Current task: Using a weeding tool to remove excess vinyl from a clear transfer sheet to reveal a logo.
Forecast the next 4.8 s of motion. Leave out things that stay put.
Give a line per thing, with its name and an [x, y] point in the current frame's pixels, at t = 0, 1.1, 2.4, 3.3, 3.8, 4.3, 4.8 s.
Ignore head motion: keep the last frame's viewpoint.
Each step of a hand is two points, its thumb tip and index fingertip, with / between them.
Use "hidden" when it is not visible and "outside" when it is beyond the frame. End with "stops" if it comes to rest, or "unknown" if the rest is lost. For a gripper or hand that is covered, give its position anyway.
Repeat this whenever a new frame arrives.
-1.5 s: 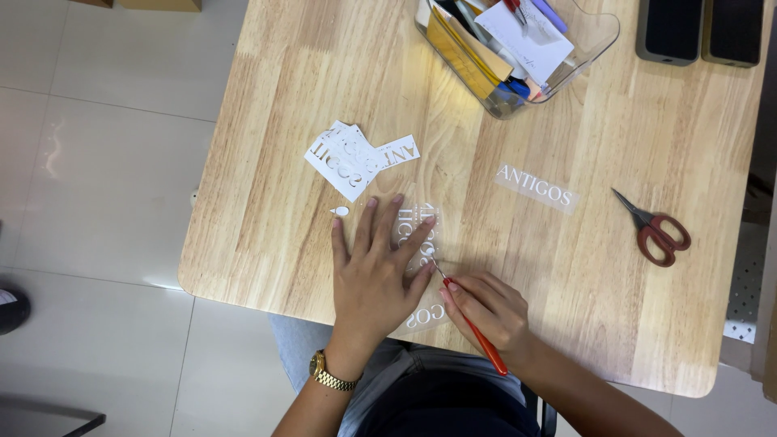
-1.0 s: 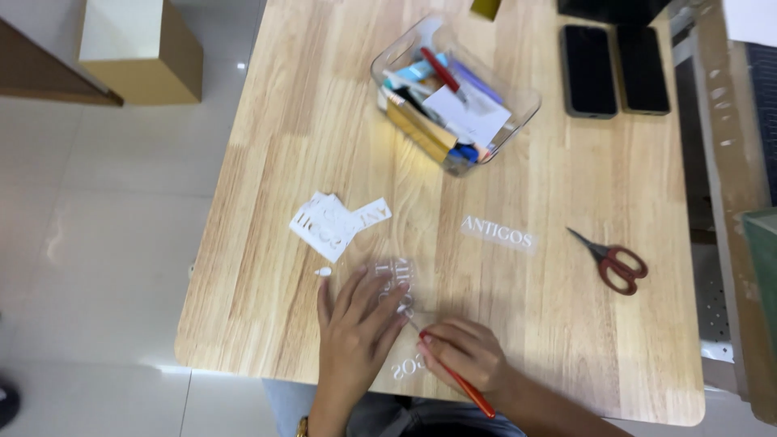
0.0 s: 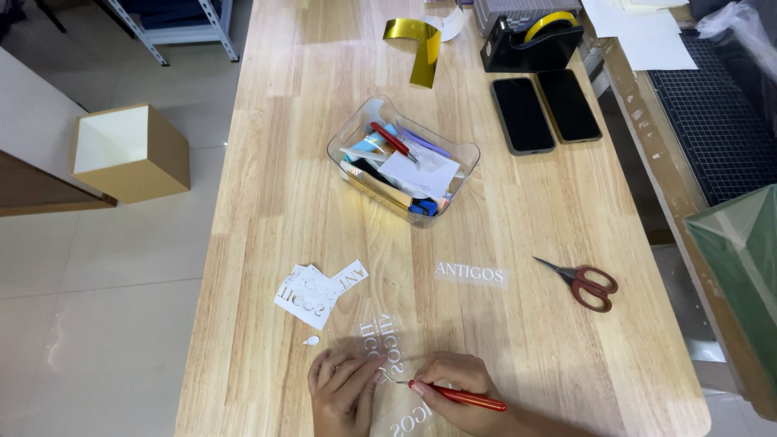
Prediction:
red weeding tool: [454, 395] [470, 374] stops
left hand: [375, 372]/[383, 359] [369, 370]/[372, 373] [344, 373]/[365, 377] [357, 371]/[365, 360] [365, 370]/[368, 362] [334, 379]/[349, 394] [350, 371]/[360, 366]
right hand: [414, 385]/[420, 391] [431, 365]/[442, 379] stops

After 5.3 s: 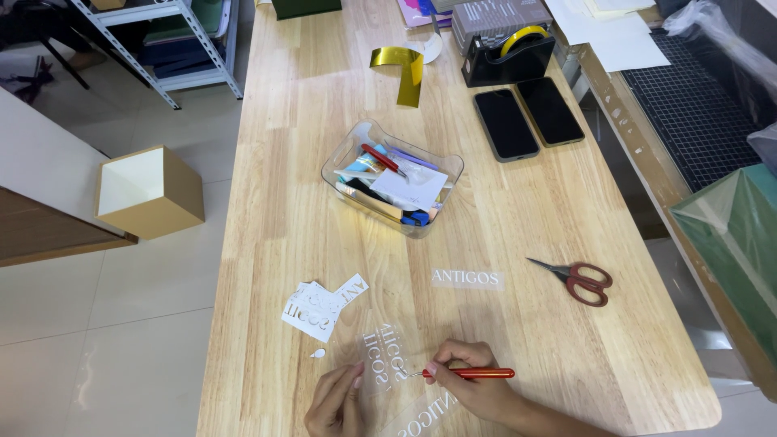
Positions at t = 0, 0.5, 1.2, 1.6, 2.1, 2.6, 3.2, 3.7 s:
red weeding tool: [466, 374] [467, 371] [480, 361] [485, 359] [485, 358] [499, 352] [516, 335] [514, 331]
clear transfer sheet with two rows of white letters: [385, 354] [385, 354] [385, 354] [385, 354] [385, 354] [432, 329] stops
clump of white vinyl scraps: [316, 310] [316, 310] [316, 310] [308, 308] [286, 303] stops
left hand: [357, 378]/[362, 366] [363, 378]/[366, 371] [303, 331]/[305, 324] [357, 345]/[342, 294] [306, 316]/[301, 289] [435, 368]/[427, 320] [346, 401]/[318, 357] [406, 391]/[378, 341]
right hand: [429, 364]/[438, 379] [430, 363]/[440, 377] [451, 345]/[440, 347] [454, 342]/[444, 346] [455, 340]/[444, 346] [471, 330]/[459, 335] [494, 309]/[482, 317] [491, 306]/[479, 316]

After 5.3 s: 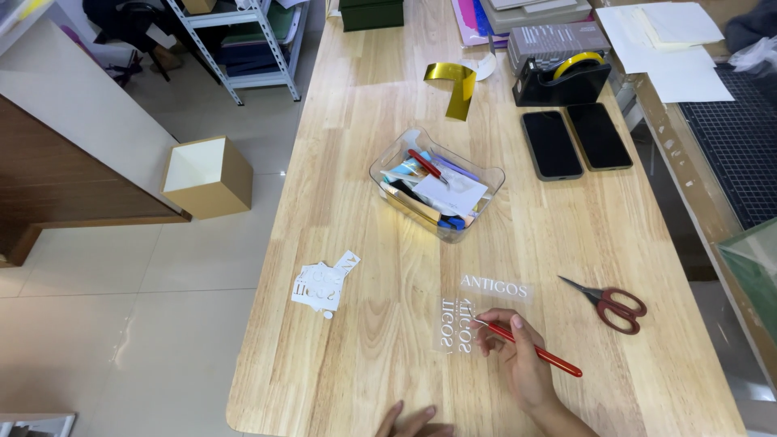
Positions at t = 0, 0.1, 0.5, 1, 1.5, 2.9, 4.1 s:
red weeding tool: [532, 348] [530, 348] [532, 353] [533, 352] [539, 352] [513, 246] [513, 246]
clear strip with white ANTIGOS lettering: hidden hidden [407, 423] [392, 430] [381, 422] [402, 360] [450, 393]
right hand: [514, 318]/[483, 321] [513, 318]/[480, 320] [504, 323]/[482, 331] [512, 321]/[483, 331] [520, 320]/[489, 330] [484, 340]/[466, 318] [467, 394]/[465, 381]

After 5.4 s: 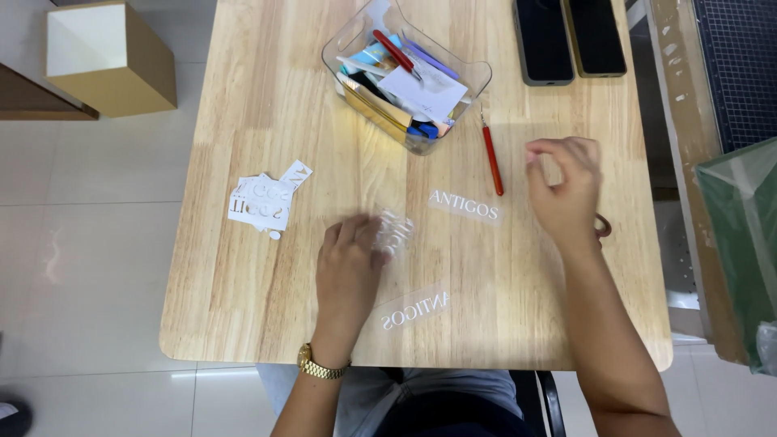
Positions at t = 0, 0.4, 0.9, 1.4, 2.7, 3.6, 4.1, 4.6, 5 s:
red weeding tool: [492, 157] [492, 157] [496, 162] [560, 216] [473, 237] [462, 259] stops
clear transfer sheet with two rows of white letters: [391, 233] [362, 244] [383, 251] [420, 241] [410, 250] stops
left hand: [382, 257]/[376, 219] [364, 262]/[350, 231] [382, 272]/[349, 227] [410, 263]/[404, 223] [399, 268]/[392, 224] stops
right hand: [535, 158]/[529, 149] [589, 213]/[589, 202] [490, 153]/[489, 143] [539, 206]/[546, 202] [445, 227]/[448, 230] [435, 246]/[440, 246] [440, 248]/[445, 249] [437, 250]/[442, 250] [442, 244]/[444, 245]

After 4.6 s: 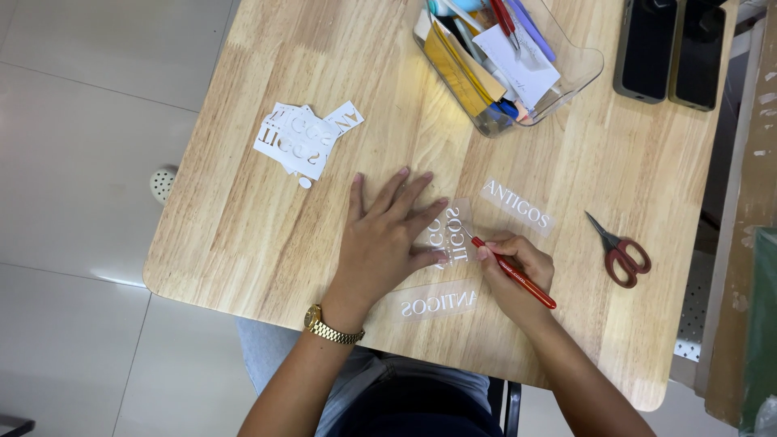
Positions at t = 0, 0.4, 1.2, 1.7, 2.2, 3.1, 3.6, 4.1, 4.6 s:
red weeding tool: [511, 269] [514, 265] [512, 266] [513, 265] [514, 272] [510, 290] [515, 293] [513, 307] [508, 301]
right hand: [482, 249]/[487, 250] [488, 243]/[491, 245] [485, 245]/[489, 246] [487, 245]/[490, 246] [485, 251]/[489, 253] [484, 264]/[488, 265] [487, 269]/[490, 273] [486, 282]/[490, 286] [482, 277]/[487, 280]

